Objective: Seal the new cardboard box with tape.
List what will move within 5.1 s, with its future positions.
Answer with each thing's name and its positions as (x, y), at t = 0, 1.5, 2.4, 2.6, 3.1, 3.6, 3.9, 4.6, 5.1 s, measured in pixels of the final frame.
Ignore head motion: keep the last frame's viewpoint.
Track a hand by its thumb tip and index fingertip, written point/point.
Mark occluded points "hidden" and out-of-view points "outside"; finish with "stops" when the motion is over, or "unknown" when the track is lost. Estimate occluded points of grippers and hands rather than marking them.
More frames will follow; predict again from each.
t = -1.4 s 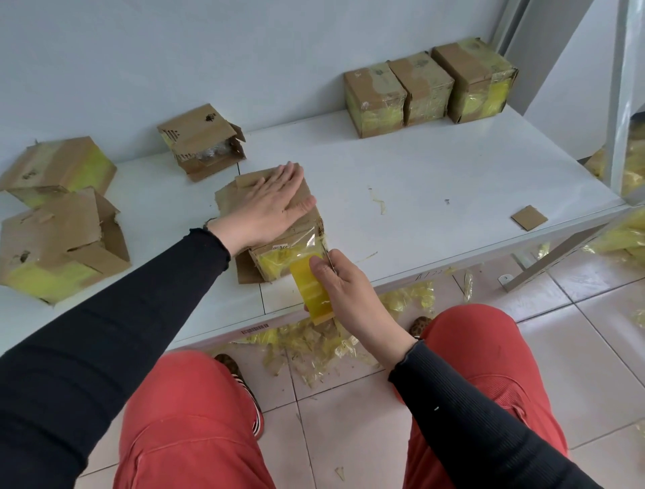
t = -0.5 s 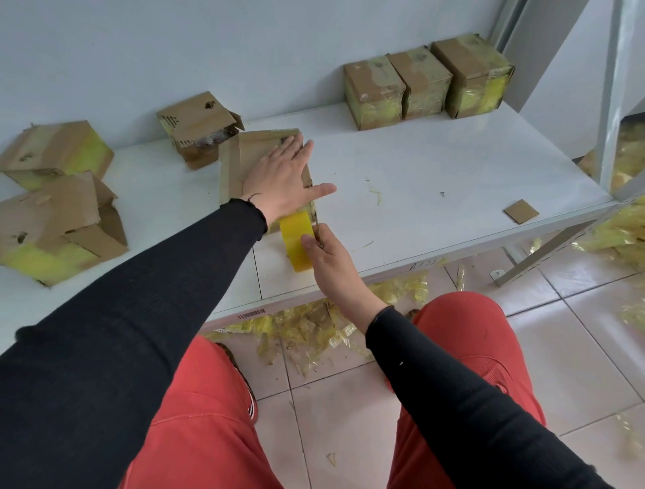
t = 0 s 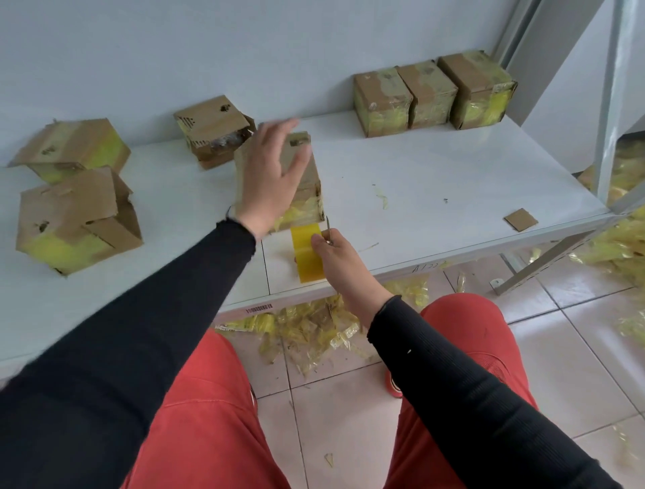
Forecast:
yellow tape roll: (308, 252) (306, 257) (300, 265) (307, 261) (311, 221) stops
yellow utility knife: (329, 233) (315, 183) (330, 278) (341, 265) (336, 220) (336, 219) (333, 222) (333, 224) (333, 228)
left hand: (305, 145)/(298, 129) (313, 223)/(307, 226) (298, 228)/(291, 235) (293, 192)/(289, 194) (288, 94)/(277, 98) (292, 129)/(283, 132) (284, 144)/(282, 153) (309, 129)/(295, 148) (344, 182)/(309, 139)
right hand: (317, 233)/(313, 248) (304, 190)/(311, 181) (303, 279)/(295, 292) (311, 261)/(303, 269) (314, 201)/(310, 217) (317, 203)/(316, 220) (314, 208)/(312, 222) (315, 206)/(325, 229) (315, 223)/(326, 240)

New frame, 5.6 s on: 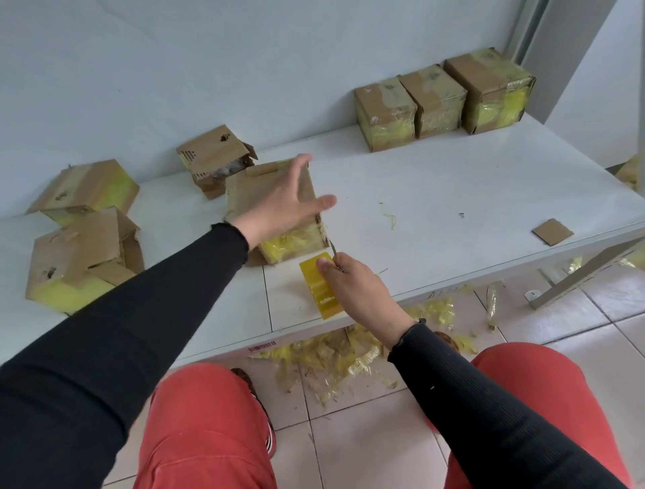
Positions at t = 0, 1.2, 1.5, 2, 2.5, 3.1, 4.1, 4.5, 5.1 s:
cardboard box with white labels: (276, 212) (268, 213) (264, 206) (268, 202) (277, 225) (287, 228) (281, 206) stops
yellow tape roll: (322, 285) (263, 143) (267, 188) (291, 264) (266, 194) (309, 276) (285, 307) (289, 305) (285, 301)
yellow utility knife: (336, 258) (323, 172) (326, 194) (333, 264) (329, 221) (351, 253) (323, 273) (328, 259) (314, 236)
left hand: (337, 197)/(311, 159) (282, 206)/(281, 156) (277, 196)/(277, 148) (278, 193)/(277, 142) (268, 181)/(287, 155) (273, 188)/(289, 167) (344, 203)/(322, 159) (296, 259)/(299, 264) (301, 257)/(307, 265)
right hand: (321, 255)/(339, 280) (300, 140)/(299, 165) (304, 175)/(304, 199) (315, 239)/(322, 265) (308, 204)/(319, 222) (334, 247)/(345, 270) (307, 268)/(308, 290) (317, 256)/(328, 270) (315, 233)/(338, 249)

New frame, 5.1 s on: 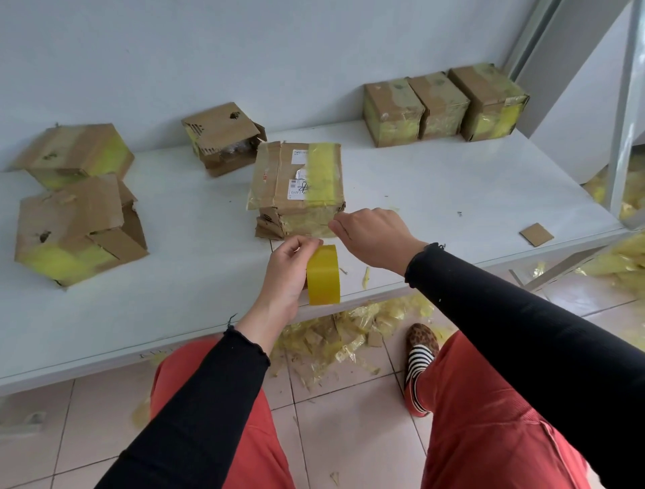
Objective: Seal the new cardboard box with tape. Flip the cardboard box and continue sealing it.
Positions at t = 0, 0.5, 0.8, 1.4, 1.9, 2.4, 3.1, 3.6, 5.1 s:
cardboard box with white labels: (298, 190) (298, 190) (294, 188) (295, 187) (295, 187) (295, 187) (290, 185) (304, 241) (307, 212)
yellow tape roll: (322, 274) (327, 276) (328, 292) (339, 279) (366, 245) (410, 237) stops
yellow utility knife: (335, 219) (340, 199) (343, 187) (375, 227) (384, 217) (403, 221) (426, 226) stops
left hand: (319, 238)/(324, 247) (328, 240)/(331, 247) (336, 254)/(341, 260) (342, 249)/(351, 251) (368, 269)/(361, 226) (332, 217)/(331, 189) (325, 216)/(317, 168) (309, 203)/(306, 176) (267, 161)/(280, 166)
right hand: (333, 217)/(354, 234) (341, 197)/(345, 189) (339, 191)/(334, 183) (382, 196)/(365, 228) (388, 217)/(380, 223) (396, 193)/(391, 184) (338, 206)/(330, 190) (312, 198)/(307, 174) (341, 220)/(329, 251)

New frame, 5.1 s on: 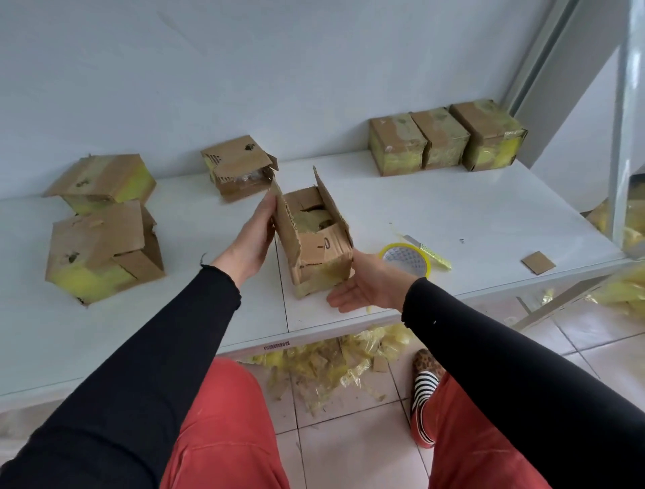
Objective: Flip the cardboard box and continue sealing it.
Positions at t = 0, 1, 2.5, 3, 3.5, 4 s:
yellow tape roll: (405, 264) (405, 264) (405, 264) (405, 264) (405, 264) (423, 265)
left hand: (278, 191)/(291, 195) (303, 241)/(275, 216) (304, 206)/(286, 184) (305, 197)/(297, 184) (313, 190)/(293, 166) (435, 268)/(395, 234)
right hand: (347, 246)/(335, 275) (327, 241)/(342, 206) (309, 214)/(311, 192) (315, 241)/(321, 213) (334, 211)/(332, 199) (422, 245)/(425, 256)

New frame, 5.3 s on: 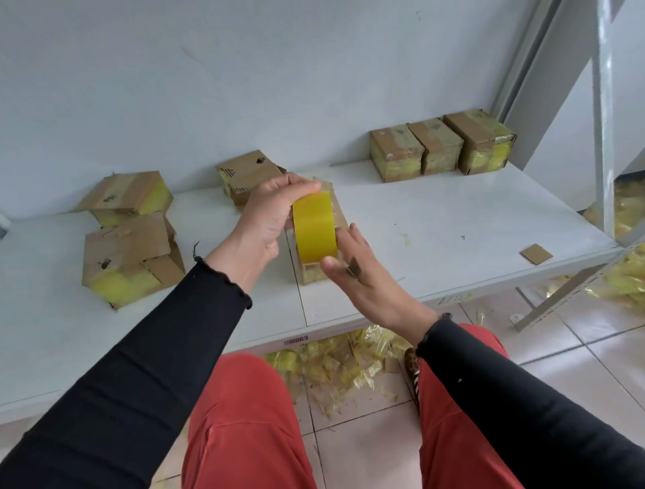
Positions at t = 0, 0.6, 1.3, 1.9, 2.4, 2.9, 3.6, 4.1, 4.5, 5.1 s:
cardboard box with white labels: (321, 237) (321, 237) (321, 237) (321, 237) (323, 233) (321, 233) (323, 223) (322, 227) (319, 215) (315, 208)
yellow tape roll: (314, 227) (346, 252) (344, 262) (346, 278) (345, 277) (344, 277) (315, 169) (311, 172) (356, 250) (348, 244)
yellow utility knife: (354, 267) (375, 247) (380, 257) (371, 268) (373, 269) (370, 277) (345, 163) (347, 178) (376, 231) (376, 241)
left hand: (320, 185)/(310, 191) (318, 158)/(315, 163) (313, 170)/(311, 184) (314, 181)/(314, 191) (310, 200)/(315, 196) (295, 192)/(313, 207) (294, 182)/(280, 165) (319, 231)/(293, 174) (320, 228)/(295, 180) (311, 210)/(289, 176)
right hand: (325, 254)/(318, 252) (352, 234)/(353, 257) (358, 245)/(356, 259) (351, 261)/(350, 275) (352, 264)/(350, 275) (351, 267)/(347, 275) (323, 158)/(323, 180) (327, 181)/(323, 186) (360, 228)/(366, 248) (359, 223)/(366, 243)

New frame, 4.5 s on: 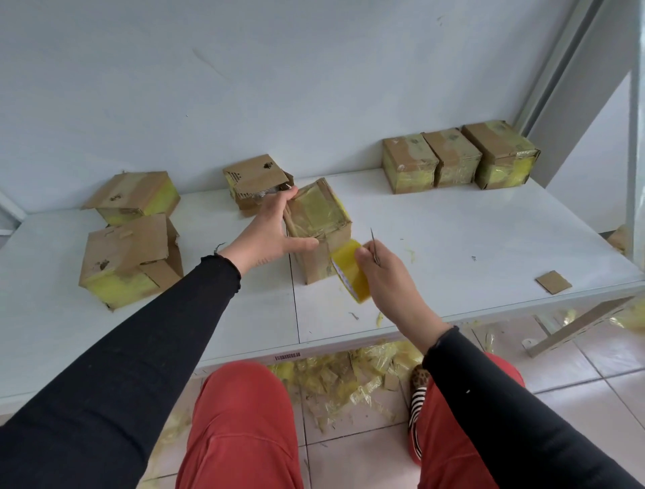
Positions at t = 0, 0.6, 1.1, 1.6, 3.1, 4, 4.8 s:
cardboard box with white labels: (317, 230) (314, 222) (310, 244) (310, 250) (307, 233) (313, 226) (314, 237)
yellow tape roll: (353, 270) (346, 263) (323, 217) (319, 215) (300, 180) (328, 269) (320, 302)
yellow utility knife: (375, 252) (375, 262) (356, 226) (353, 219) (331, 192) (352, 275) (339, 294)
left hand: (319, 243)/(297, 190) (310, 223)/(292, 185) (288, 210)/(295, 177) (285, 217)/(310, 204) (307, 234)/(292, 186) (302, 243)/(315, 189) (355, 207)/(329, 180)
right hand: (359, 247)/(364, 268) (359, 241)/(365, 263) (333, 207)/(326, 219) (334, 212)/(335, 228) (312, 173)/(300, 192) (331, 254)/(320, 255) (325, 285)/(325, 308)

